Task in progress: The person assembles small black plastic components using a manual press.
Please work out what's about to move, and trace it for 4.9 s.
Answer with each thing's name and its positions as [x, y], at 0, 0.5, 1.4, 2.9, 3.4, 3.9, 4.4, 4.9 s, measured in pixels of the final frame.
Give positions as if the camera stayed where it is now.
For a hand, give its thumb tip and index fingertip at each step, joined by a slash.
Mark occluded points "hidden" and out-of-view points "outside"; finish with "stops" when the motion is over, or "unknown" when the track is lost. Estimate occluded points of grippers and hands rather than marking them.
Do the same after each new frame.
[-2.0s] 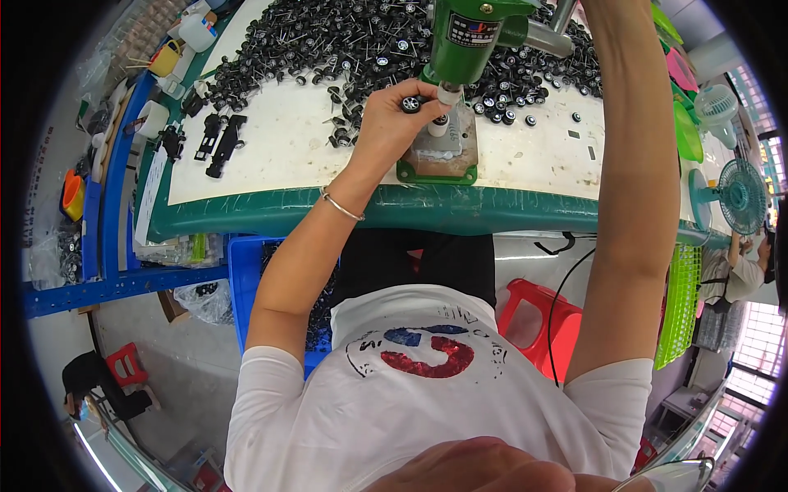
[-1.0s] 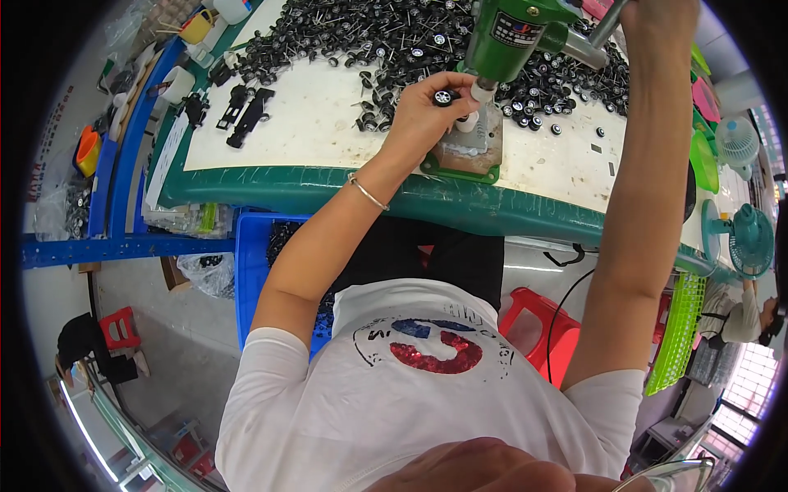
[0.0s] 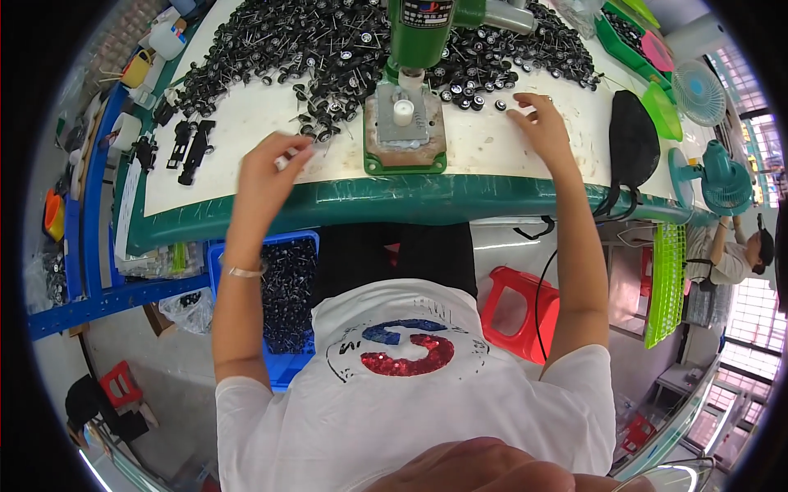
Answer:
metal press lever: outside outside outside hidden [548, 6] outside outside outside
black wheel with axle: hidden [356, 118] [412, 92] [411, 98] [413, 101] [413, 90] [326, 120] [315, 113]
small black wheel: [500, 106] [478, 95] [411, 109] [409, 108] [410, 110] [412, 108] hidden hidden
left hand: [311, 153]/[308, 142] [352, 123]/[351, 119] [412, 101]/[411, 95] [414, 95]/[411, 90] [413, 100]/[411, 93] [414, 97]/[411, 78] [335, 125]/[330, 116] [343, 111]/[345, 105]
right hand: [513, 111]/[518, 97] [481, 104]/[481, 86] [464, 83]/[469, 56] unknown

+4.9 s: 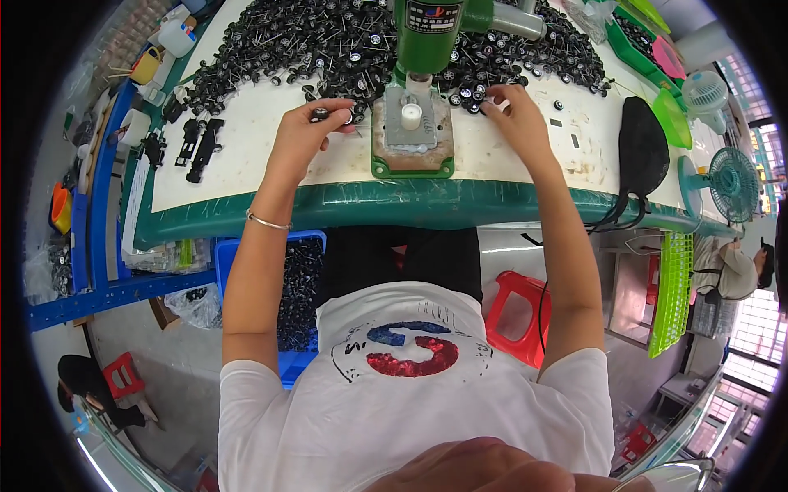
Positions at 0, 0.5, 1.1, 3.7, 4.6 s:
metal press lever: [529, 5] [529, 5] [529, 5] outside outside
black wheel with axle: [319, 116] [320, 113] [354, 108] [361, 94] [327, 149]
black wheel with axle: [348, 118] [352, 105] [392, 91] [390, 77] [357, 141]
small black wheel: [490, 100] [440, 97] [412, 109] hidden hidden
left hand: [347, 114]/[350, 108] [356, 115]/[359, 99] [391, 104]/[389, 97] [392, 90]/[393, 70] [358, 147]/[356, 138]
right hand: [489, 102]/[492, 92] [442, 107]/[442, 88] [416, 117]/[413, 98] unknown

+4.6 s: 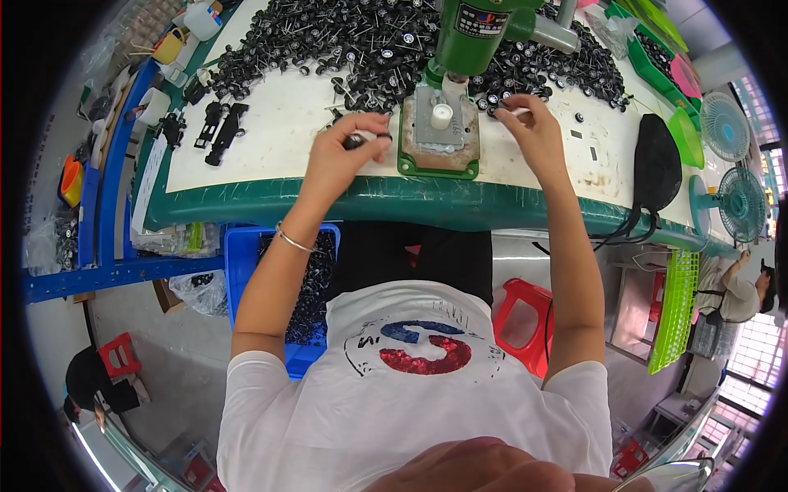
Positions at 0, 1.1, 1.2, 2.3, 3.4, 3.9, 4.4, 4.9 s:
black wheel with axle: [353, 141] [408, 97] [414, 95] [416, 96] [357, 99] [336, 100] [340, 96] [374, 94]
black wheel with axle: [384, 137] [445, 98] [445, 97] [444, 103] hidden hidden [360, 88] [396, 88]
black wheel with axle: hidden hidden hidden hidden hidden [363, 96] [386, 97] [422, 86]
small black wheel: [494, 111] [441, 113] [441, 113] [441, 114] hidden hidden hidden hidden
small black wheel: hidden hidden hidden hidden hidden hidden [508, 101] [442, 105]
left hand: [385, 143]/[384, 133] [453, 104]/[443, 103] [456, 102]/[448, 101] [449, 107]/[442, 96] [376, 109]/[372, 103] [359, 107]/[360, 97] [386, 103]/[392, 96] [421, 100]/[412, 92]
right hand: [502, 115]/[509, 106] [537, 74]/[528, 62] [560, 52]/[547, 43] unknown

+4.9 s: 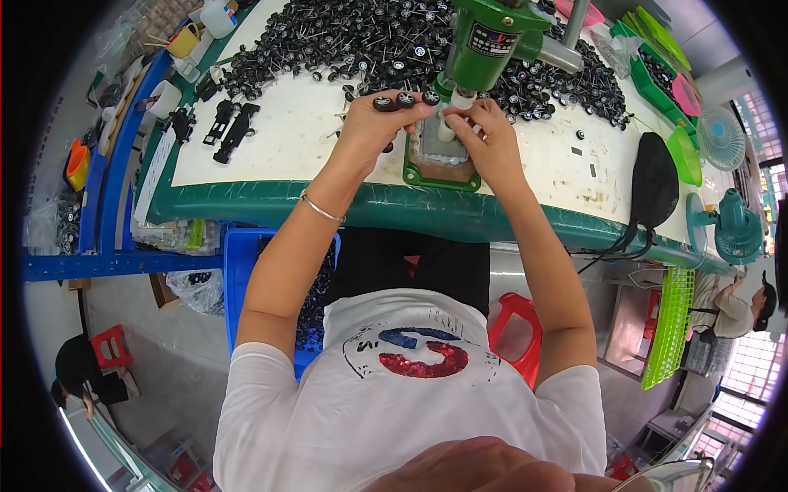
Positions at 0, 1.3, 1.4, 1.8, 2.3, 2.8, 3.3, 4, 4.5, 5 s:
metal press lever: [576, 21] [576, 26] [573, 26] [585, 35] [579, 32] [570, 6] [572, 24] stops
black wheel with axle: [383, 105] [418, 105] [415, 107] [419, 109] [420, 107] [346, 98] [374, 116] [353, 101] [370, 101] [399, 98]
black wheel with axle: [405, 100] [436, 105] [433, 107] [436, 108] [440, 102] [362, 97] [365, 96] [369, 96] [383, 95] [414, 92]
black wheel with axle: [430, 98] [453, 114] [451, 115] [454, 116] [455, 116] hidden hidden hidden hidden hidden
black wheel with axle: hidden hidden hidden hidden hidden hidden [389, 120] [393, 120] [421, 103] [450, 108]
small black wheel: hidden hidden hidden hidden hidden hidden [493, 125] [461, 114] [447, 124] [446, 124]
left hand: [429, 112]/[420, 104] [455, 119]/[452, 106] [456, 118]/[452, 106] [455, 120]/[451, 107] [458, 121]/[457, 101] [387, 104]/[384, 93] [381, 129]/[381, 121] [395, 104]/[392, 103] [419, 116]/[414, 110] [450, 113]/[445, 108]

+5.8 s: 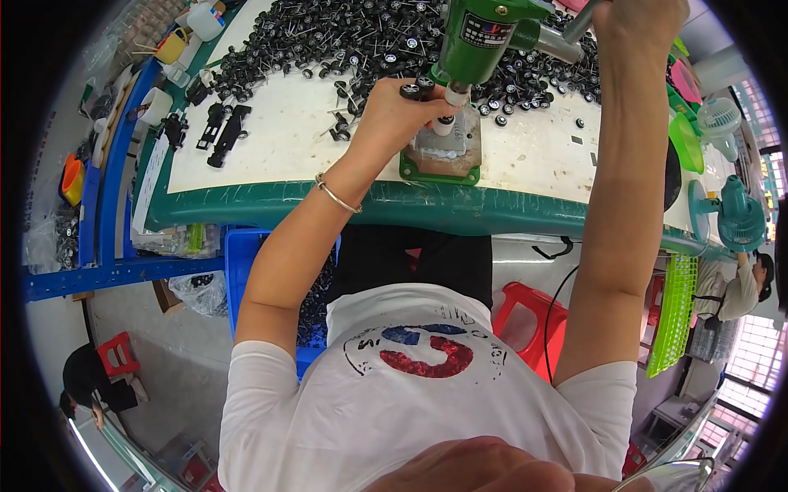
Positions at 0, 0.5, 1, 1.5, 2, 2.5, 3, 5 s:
metal press lever: [582, 20] [597, 38] [571, 7] [571, 3] [571, 3] [571, 3] [571, 3] outside
black wheel with axle: [410, 91] [404, 94] [402, 86] [230, 245] hidden hidden hidden hidden
black wheel with axle: [425, 84] [419, 87] [414, 80] [246, 233] hidden hidden hidden hidden
black wheel with axle: [449, 107] [446, 111] [433, 112] [264, 255] hidden hidden hidden hidden
black wheel with axle: hidden hidden hidden [392, 124] [385, 125] [391, 109] [444, 100] [406, 108]
small black wheel: hidden hidden hidden hidden [496, 118] [452, 114] [445, 117] [406, 121]
left hand: [454, 110]/[443, 104] [451, 114]/[439, 105] [443, 106]/[436, 95] [242, 251]/[243, 231] [384, 136]/[376, 137] [388, 124]/[386, 121] [438, 112]/[437, 104] [407, 113]/[403, 96]

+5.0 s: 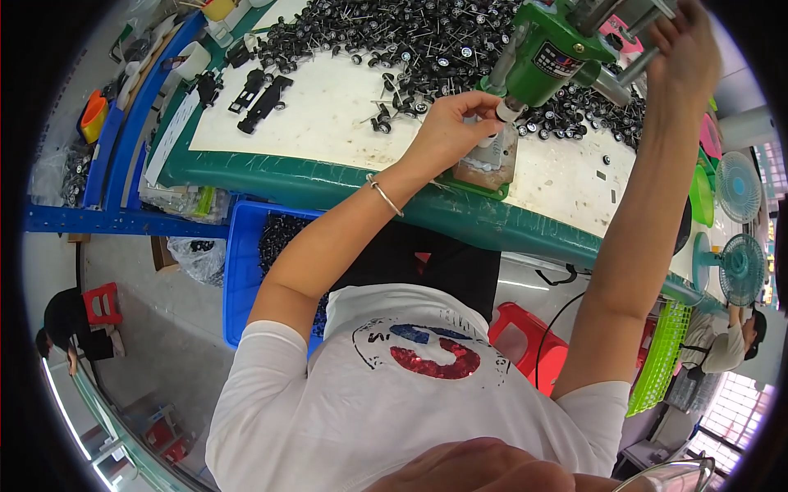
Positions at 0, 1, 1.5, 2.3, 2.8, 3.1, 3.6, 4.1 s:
metal press lever: [642, 61] [686, 98] [686, 98] [686, 98] [688, 106] [695, 118] [697, 140] [696, 87]
black wheel with axle: [496, 121] [442, 87] [471, 106] [511, 119] [512, 119] [509, 120] [512, 128] [423, 85]
black wheel with axle: hidden [473, 106] [506, 111] [539, 136] [538, 136] [534, 136] [534, 142] [430, 118]
small black wheel: hidden [584, 155] [551, 144] [529, 147] [530, 147] [527, 147] [527, 150] hidden
left hand: [495, 126]/[497, 108] [475, 103]/[475, 97] [506, 123]/[507, 118] [542, 142]/[542, 134] [538, 140]/[540, 134] [536, 141]/[537, 134] [543, 143]/[547, 125] [449, 92]/[453, 86]
right hand: [689, 30]/[682, 42] [579, 160]/[587, 153] [556, 145]/[556, 139] [630, 128]/[617, 115] unknown

